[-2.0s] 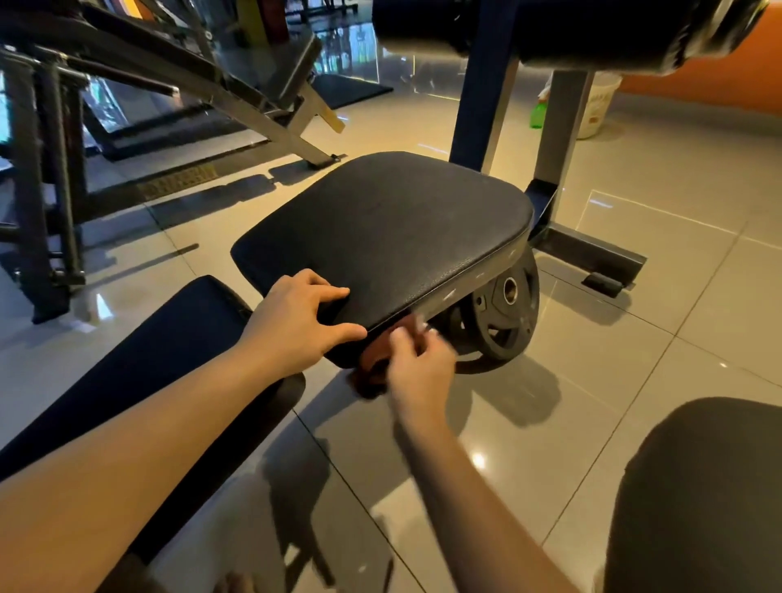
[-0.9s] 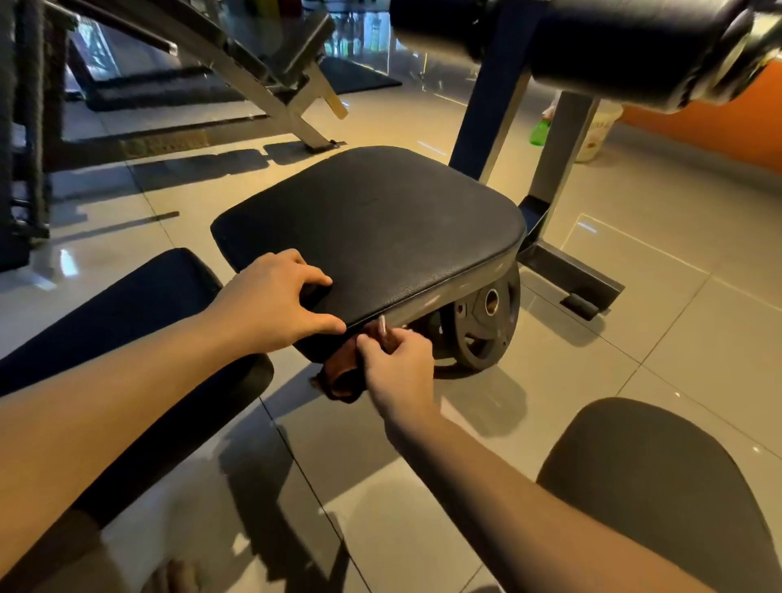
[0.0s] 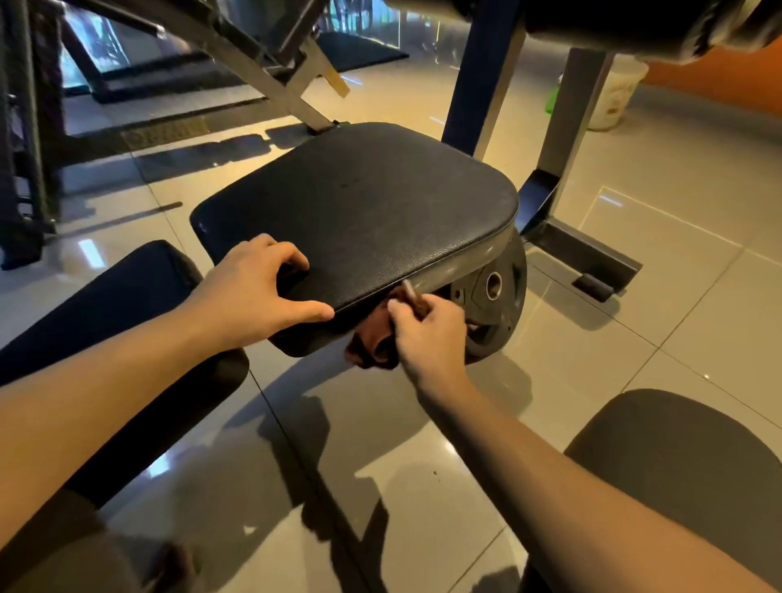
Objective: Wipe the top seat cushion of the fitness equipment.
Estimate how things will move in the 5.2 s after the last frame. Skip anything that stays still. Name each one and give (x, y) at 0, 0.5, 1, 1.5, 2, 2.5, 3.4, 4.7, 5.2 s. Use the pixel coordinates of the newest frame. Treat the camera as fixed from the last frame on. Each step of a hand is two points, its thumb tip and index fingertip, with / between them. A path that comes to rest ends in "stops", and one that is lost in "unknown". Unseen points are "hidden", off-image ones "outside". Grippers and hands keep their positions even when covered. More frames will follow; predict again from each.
dark red towel: (376, 335) (421, 309) (390, 327) (412, 316) (429, 302) (434, 298) (368, 333) (488, 265) (498, 256)
left hand: (334, 306)/(312, 260) (332, 305)/(311, 257) (339, 304)/(313, 257) (339, 306)/(313, 259) (340, 307)/(312, 259) (342, 304)/(313, 259) (356, 309)/(315, 265) (423, 280)/(402, 231) (464, 256)/(453, 214)
right hand: (395, 296)/(391, 309) (448, 272)/(442, 284) (415, 288)/(410, 304) (433, 281)/(429, 290) (449, 267)/(444, 281) (459, 268)/(453, 273) (381, 292)/(381, 309) (499, 242)/(494, 246) (508, 235)/(499, 239)

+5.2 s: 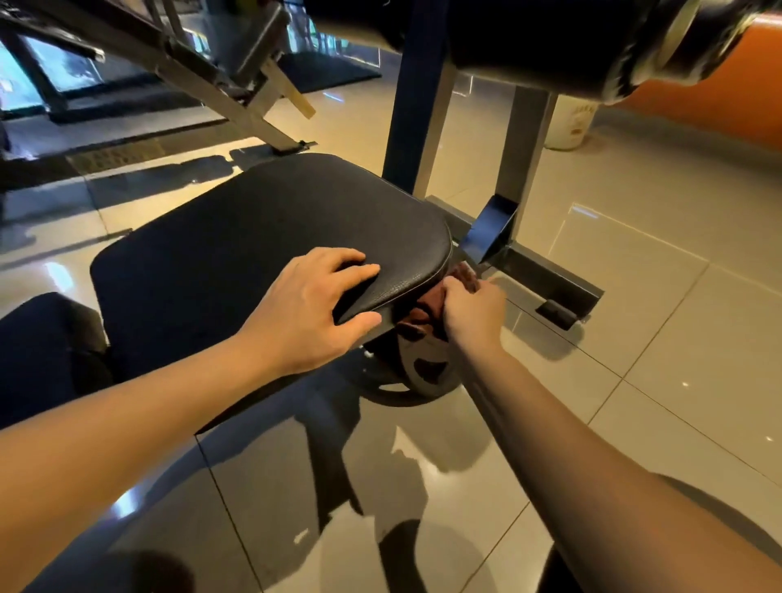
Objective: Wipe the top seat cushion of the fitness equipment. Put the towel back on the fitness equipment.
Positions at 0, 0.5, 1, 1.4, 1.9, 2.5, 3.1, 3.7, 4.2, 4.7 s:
dark red towel: (431, 303) (391, 338) (423, 319) (405, 335) (463, 279) (438, 293) (189, 507) hidden hidden outside
left hand: (380, 313)/(376, 261) (381, 313)/(375, 262) (380, 311)/(377, 260) (379, 310)/(375, 260) (379, 308)/(377, 260) (334, 303)/(336, 267) (100, 576)/(168, 453) unknown
right hand: (441, 281)/(433, 284) (409, 305)/(401, 318) (438, 289)/(430, 295) (437, 299)/(430, 304) (452, 276)/(452, 272) (437, 284)/(441, 279) (216, 487)/(245, 458) unknown

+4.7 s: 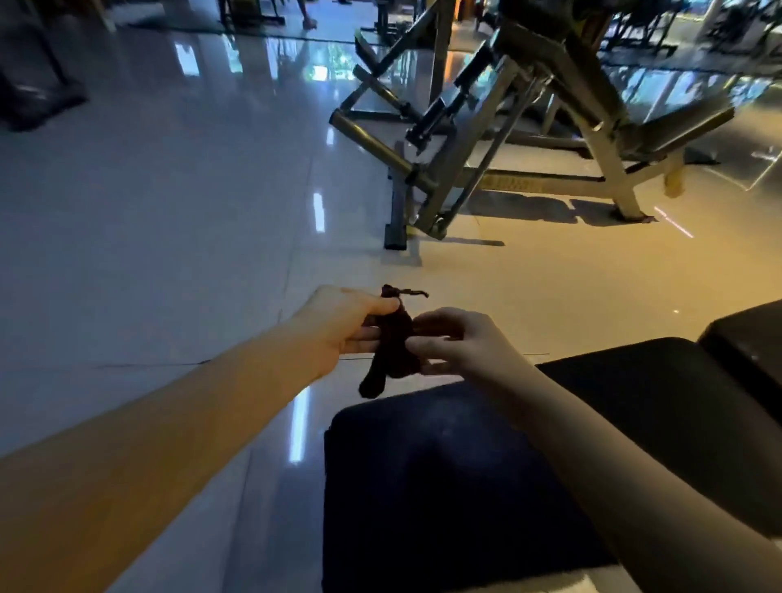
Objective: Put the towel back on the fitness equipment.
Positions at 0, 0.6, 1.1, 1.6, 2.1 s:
dark red towel: (391, 341) outside outside outside (333, 29)
left hand: (395, 307)/(389, 307) outside outside outside (327, 24)/(330, 21)
right hand: (409, 343)/(413, 328) outside outside outside (349, 27)/(354, 29)

